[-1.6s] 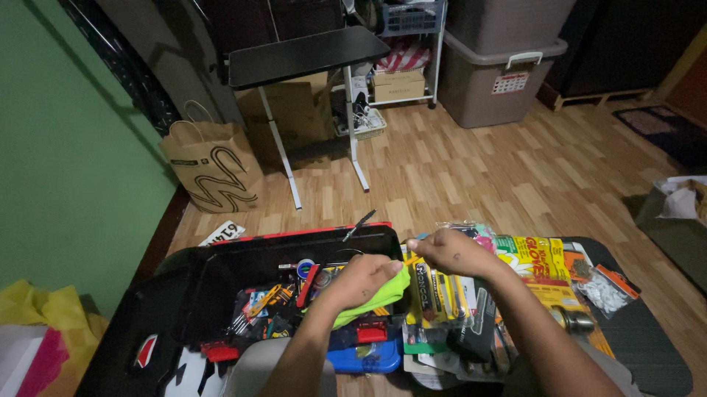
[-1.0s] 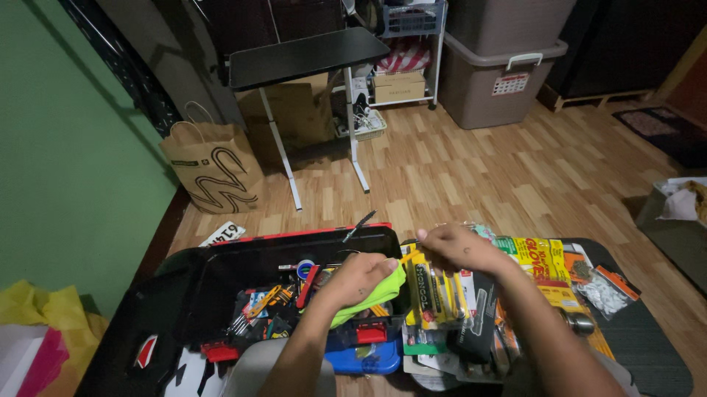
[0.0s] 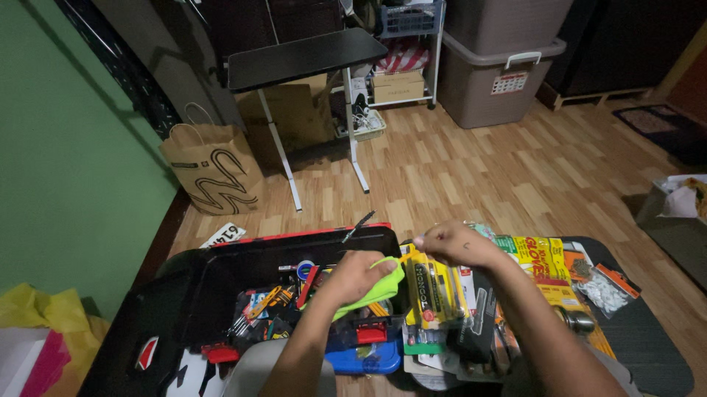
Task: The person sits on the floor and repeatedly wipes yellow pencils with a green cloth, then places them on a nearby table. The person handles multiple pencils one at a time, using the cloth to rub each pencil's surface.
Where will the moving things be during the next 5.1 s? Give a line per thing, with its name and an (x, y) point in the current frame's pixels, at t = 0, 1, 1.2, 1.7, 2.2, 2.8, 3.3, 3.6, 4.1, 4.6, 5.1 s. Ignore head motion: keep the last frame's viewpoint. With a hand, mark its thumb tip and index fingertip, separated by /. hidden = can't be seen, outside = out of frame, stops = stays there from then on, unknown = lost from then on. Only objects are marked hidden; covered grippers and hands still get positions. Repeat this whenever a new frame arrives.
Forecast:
green cloth: (376, 290) (374, 289) (376, 291) (374, 290) (371, 290) (367, 288) (367, 288) (365, 287) (359, 286) (357, 283) (346, 273)
yellow pencil: (403, 259) (401, 258) (403, 262) (405, 256) (402, 256) (400, 255) (401, 254) (399, 255) (398, 249) (397, 248) (390, 242)
left hand: (396, 263)/(384, 277) (392, 265)/(379, 273) (394, 269)/(381, 276) (390, 264)/(375, 274) (387, 262)/(374, 272) (383, 262)/(374, 275) (385, 260)/(376, 273) (377, 259)/(373, 277) (375, 254)/(369, 270) (370, 251)/(366, 260) (353, 233)/(353, 247)
right hand: (417, 242)/(438, 259) (420, 240)/(431, 256) (419, 238)/(445, 260) (427, 235)/(440, 253) (429, 244)/(430, 247) (427, 242)/(435, 246) (430, 233)/(441, 249) (432, 241)/(435, 243) (434, 235)/(435, 238) (435, 225)/(444, 246) (430, 228)/(428, 237)

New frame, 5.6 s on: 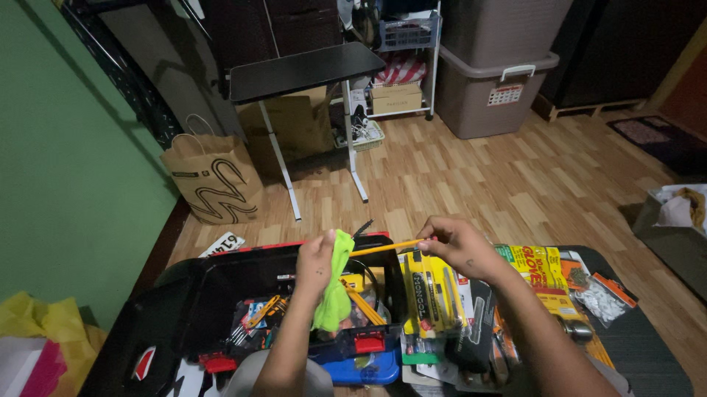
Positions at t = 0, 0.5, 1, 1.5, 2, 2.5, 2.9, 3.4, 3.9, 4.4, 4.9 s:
green cloth: (336, 282) (341, 289) (358, 286) (382, 299) (318, 271) (314, 273) (319, 270) (344, 272) (313, 269) (313, 272) (343, 276)
yellow pencil: (381, 249) (398, 235) (383, 313) (377, 357) (347, 318) (337, 313) (309, 261) (327, 251) (331, 284) (327, 288) (331, 249)
left hand: (331, 231)/(340, 241) (331, 235)/(349, 248) (338, 239)/(363, 247) (363, 243)/(388, 258) (280, 237)/(308, 242) (273, 239)/(295, 244) (283, 242)/(301, 236) (309, 240)/(334, 245) (277, 234)/(298, 240) (289, 235)/(301, 248) (325, 239)/(339, 249)
right hand: (419, 246)/(422, 247) (448, 205)/(441, 210) (380, 283)/(390, 284) (380, 266)/(390, 253) (352, 303)/(356, 308) (342, 308)/(352, 331) (353, 300)/(360, 325) (360, 287)/(367, 315) (346, 298)/(352, 323) (343, 318)/(356, 308) (360, 296)/(378, 287)

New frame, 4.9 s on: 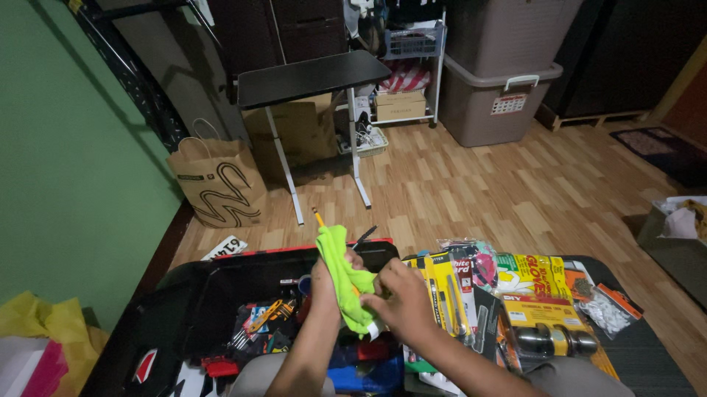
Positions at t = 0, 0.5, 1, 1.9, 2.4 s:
green cloth: (347, 281) (368, 283) (386, 287) (394, 296) (426, 325)
yellow pencil: (336, 254) (343, 226) (358, 228) (374, 212) (433, 231)
left hand: (329, 244)/(343, 254) (353, 248)/(371, 259) (367, 253)/(386, 256) (367, 248)/(389, 260) (409, 271)/(425, 295)
right hand: (364, 302)/(382, 293) (371, 287)/(392, 280) (380, 273)/(401, 268) (409, 236)/(412, 244) (430, 227)/(452, 192)

